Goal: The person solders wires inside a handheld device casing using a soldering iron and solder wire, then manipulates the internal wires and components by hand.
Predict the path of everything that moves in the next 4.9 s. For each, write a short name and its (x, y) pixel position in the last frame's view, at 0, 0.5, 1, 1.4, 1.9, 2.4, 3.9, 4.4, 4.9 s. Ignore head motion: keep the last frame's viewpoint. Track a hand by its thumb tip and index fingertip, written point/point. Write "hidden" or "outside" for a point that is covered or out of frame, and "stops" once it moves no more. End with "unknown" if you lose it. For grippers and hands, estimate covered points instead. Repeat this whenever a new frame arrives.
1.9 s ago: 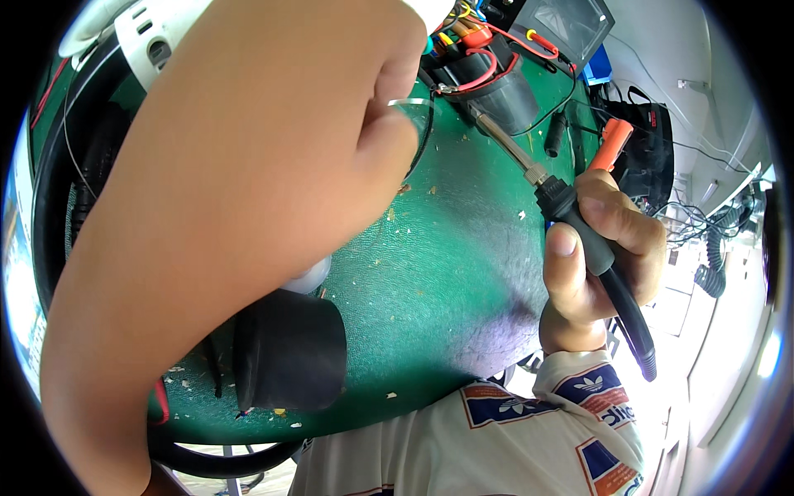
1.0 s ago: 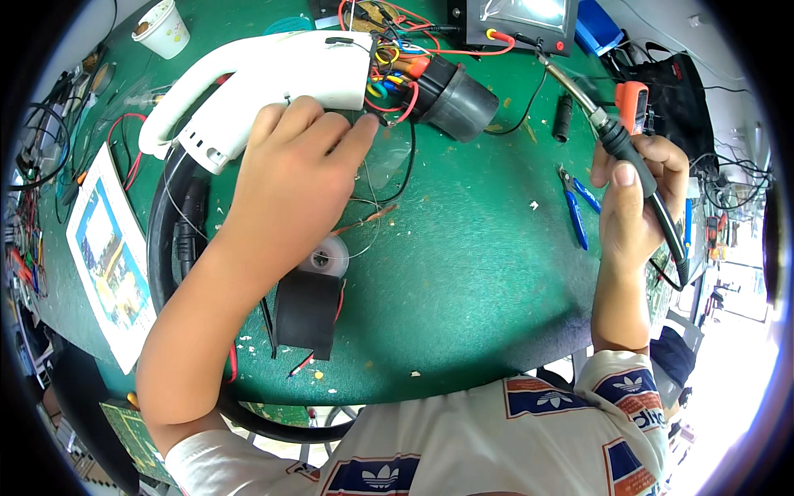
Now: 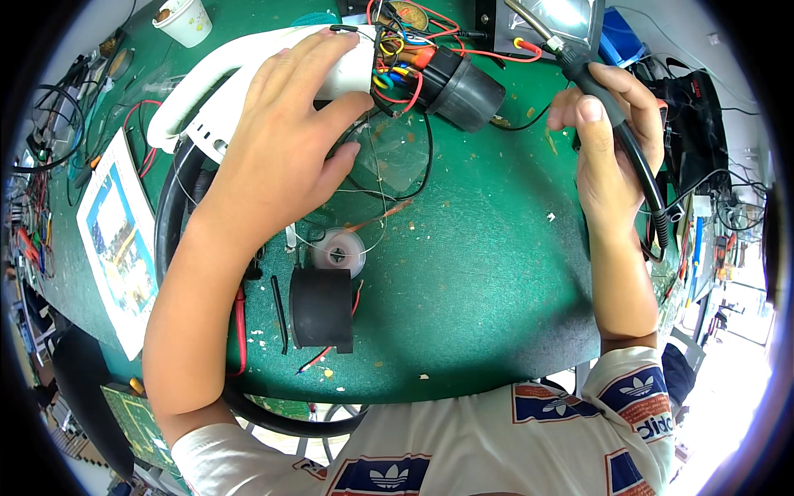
soldering iron: (595, 89) (580, 86) (514, 48) (486, 58) (478, 62) (472, 47) (491, 35) (512, 46) (570, 129)
white handled device casing: (248, 74) (247, 73) (236, 87) (243, 94) (243, 94) (242, 93) (251, 78) (265, 78) (317, 91)
black connector plug with colored wires: (460, 89) (460, 89) (448, 86) (447, 76) (452, 75) (458, 91) (461, 86) (473, 107) (515, 177)
left hand: (338, 144)/(360, 105) (336, 149)/(354, 114) (334, 149)/(362, 109) (330, 111)/(363, 87) (372, 123)/(378, 109) (386, 123)/(384, 113) (366, 131)/(377, 105) (374, 152)/(391, 127) (407, 201)/(428, 178)
right hand: (577, 104)/(586, 63) (573, 103)/(573, 57) (492, 88)/(480, 66) (463, 102)/(449, 90) (463, 109)/(442, 90) (446, 105)/(434, 78) (439, 108)/(456, 47) (455, 132)/(479, 64) (490, 199)/(539, 142)

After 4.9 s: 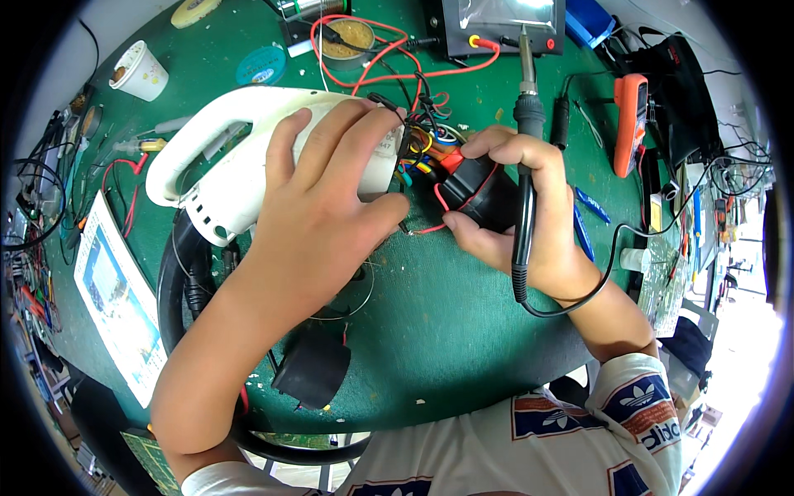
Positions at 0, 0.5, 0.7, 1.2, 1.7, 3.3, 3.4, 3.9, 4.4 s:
soldering iron: (528, 130) (560, 165) (556, 159) (557, 158) (550, 150) stops
white handled device casing: (254, 149) (264, 160) (257, 152) (262, 150) (257, 157) (266, 162) (265, 163) (257, 164) (264, 158)
black connector plug with colored wires: (479, 191) (499, 220) (495, 216) (494, 214) (494, 208) stops
left hand: (371, 234)/(385, 210) (378, 245)/(399, 216) (369, 247)/(393, 220) (374, 248)/(387, 225) (380, 239)/(386, 211) (391, 217)/(417, 151) (392, 217)/(417, 151) (348, 188)/(384, 141) (393, 234)/(406, 210)
right hand: (455, 218)/(494, 153) (466, 254)/(529, 181) (466, 257)/(524, 179) (472, 259)/(521, 177) (470, 249)/(524, 166) (475, 231)/(525, 163) stops

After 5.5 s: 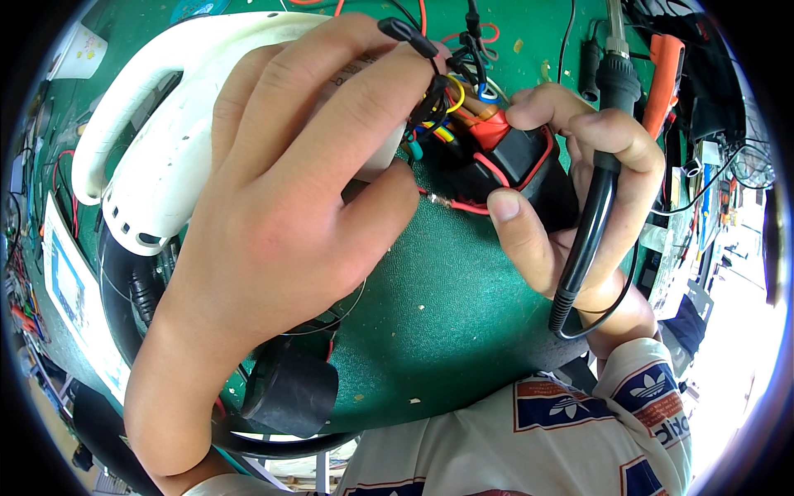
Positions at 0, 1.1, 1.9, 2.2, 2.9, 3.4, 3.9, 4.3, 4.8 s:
soldering iron: (617, 102) (616, 98) (617, 98) (618, 101) (611, 82) (568, 34) (611, 21) (705, 77) (657, 212)
solder wire: (360, 295) (360, 295) hidden hidden (378, 234) (364, 224) (366, 175) (332, 145) (303, 97)
white handled device casing: (180, 124) (193, 115) (193, 107) (194, 106) (248, 83) stops
black connector plug with colored wires: (526, 169) (524, 170) (525, 167) (526, 167) (527, 150) (495, 92) (459, 61) stops
left hand: (363, 168)/(380, 141) (387, 159)/(424, 79) (367, 193)/(372, 161) (371, 206)/(379, 162) (311, 257)/(331, 220) (303, 232)/(315, 205) (296, 182)/(288, 185) (261, 166)/(270, 170) (257, 149)/(263, 146)
right hand: (500, 195)/(587, 107) (510, 209)/(592, 115) (505, 214)/(595, 118) (507, 215)/(597, 116) (495, 173)/(568, 89) (468, 105)/(518, 18) (611, 45)/outside unknown

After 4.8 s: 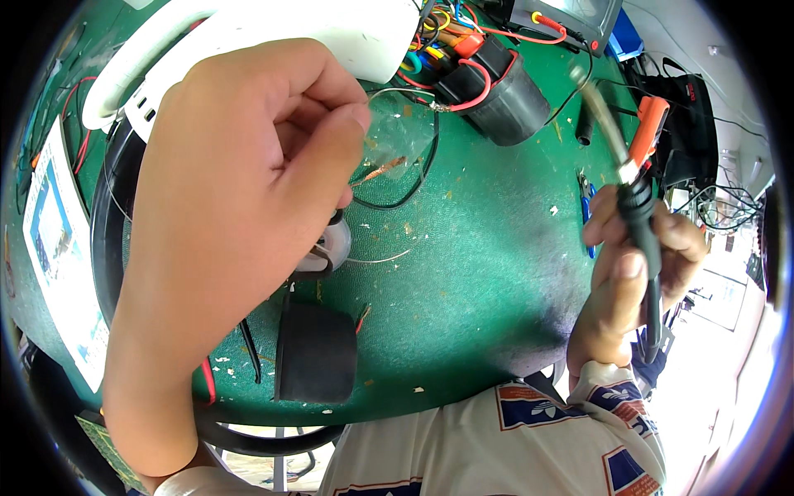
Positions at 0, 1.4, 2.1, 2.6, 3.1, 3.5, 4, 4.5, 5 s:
soldering iron: (639, 221) (543, 225) (545, 223) (545, 223) (545, 223) (545, 224) (548, 224) (537, 221) (547, 235)
solder wire: (399, 92) (443, 193) (449, 195) (450, 196) (453, 197) (453, 197) (429, 82) (434, 89) (428, 98)
left hand: (353, 122)/(348, 123) (378, 120)/(372, 130) (381, 118)/(377, 125) (384, 121)/(379, 127) (382, 124)/(379, 130) (386, 124)/(381, 130) (402, 109)/(411, 108) (392, 113)/(400, 107) (394, 119)/(387, 121)
right hand: (617, 278)/(666, 219) (519, 243)/(561, 222) (521, 239)/(563, 222) (522, 242)/(565, 220) (523, 240)/(565, 219) (524, 239)/(564, 218) (526, 238)/(564, 219) (517, 232)/(547, 216) (530, 239)/(559, 220)

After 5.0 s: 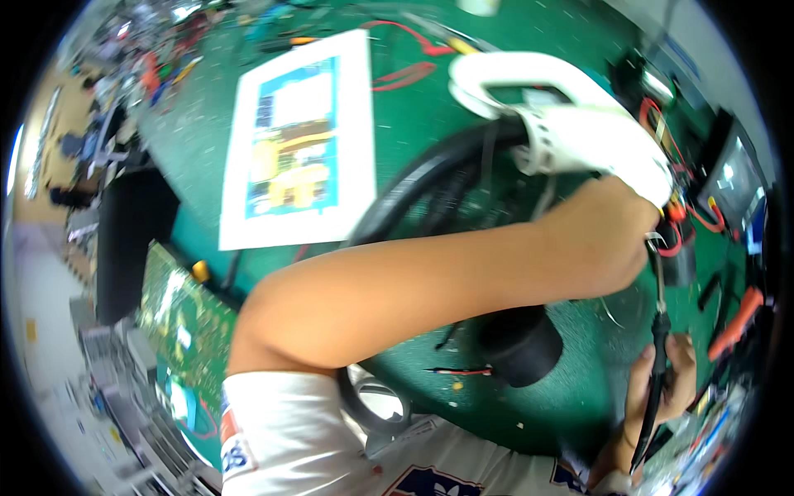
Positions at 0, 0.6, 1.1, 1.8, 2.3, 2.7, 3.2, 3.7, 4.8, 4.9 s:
soldering iron: (660, 347) (685, 327) (701, 336) (711, 338) (714, 318) (717, 320) (717, 317) (721, 315) (721, 342) (726, 337)
solder wire: (650, 238) (635, 285) (619, 321) (630, 336) (660, 331) (662, 343) (647, 342) (651, 317) (626, 386) (627, 388)
left hand: (633, 241)/(629, 239) (659, 282)/(672, 276) (652, 323)/(658, 321) (642, 319)/(635, 319) (631, 330)/(629, 332) (628, 337)/(629, 339) (614, 335)/(617, 340) (606, 319)/(607, 330) (596, 381)/(599, 373) (600, 375)/(604, 369)
right hand: (650, 346)/(670, 340) (672, 331)/(692, 323) (694, 328)/(710, 317) (705, 323)/(721, 309) (713, 316)/(722, 295) (711, 319)/(722, 298) (714, 316)/(725, 296) (716, 317)/(725, 299) (718, 360)/(728, 335) (723, 357)/(731, 331)

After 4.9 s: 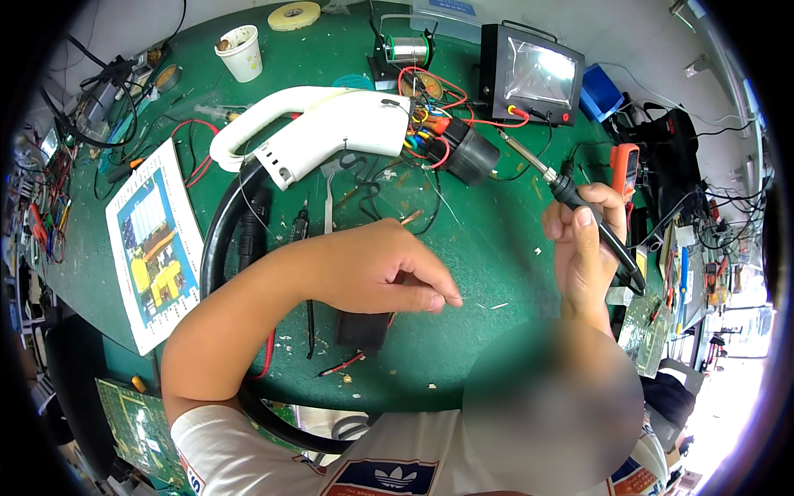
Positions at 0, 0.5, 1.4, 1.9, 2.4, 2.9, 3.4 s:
soldering iron: (573, 198) (581, 194) (582, 192) (560, 196) (527, 211) (487, 222) (483, 220)
solder wire: (484, 305) (484, 287) (488, 310) (472, 319) (399, 171) (393, 164) (394, 164)
left hand: (437, 310)/(449, 303) (443, 295)/(454, 294) (440, 302)/(455, 299) (431, 308)/(442, 301) (370, 174)/(373, 176) (366, 175)/(360, 182) (367, 177)/(359, 186)
right hand: (582, 216)/(581, 189) (586, 197)/(584, 178) (580, 191)/(578, 171) (554, 203)/(563, 176) (512, 221)/(535, 197) (471, 233)/(501, 217) (465, 232)/(494, 216)

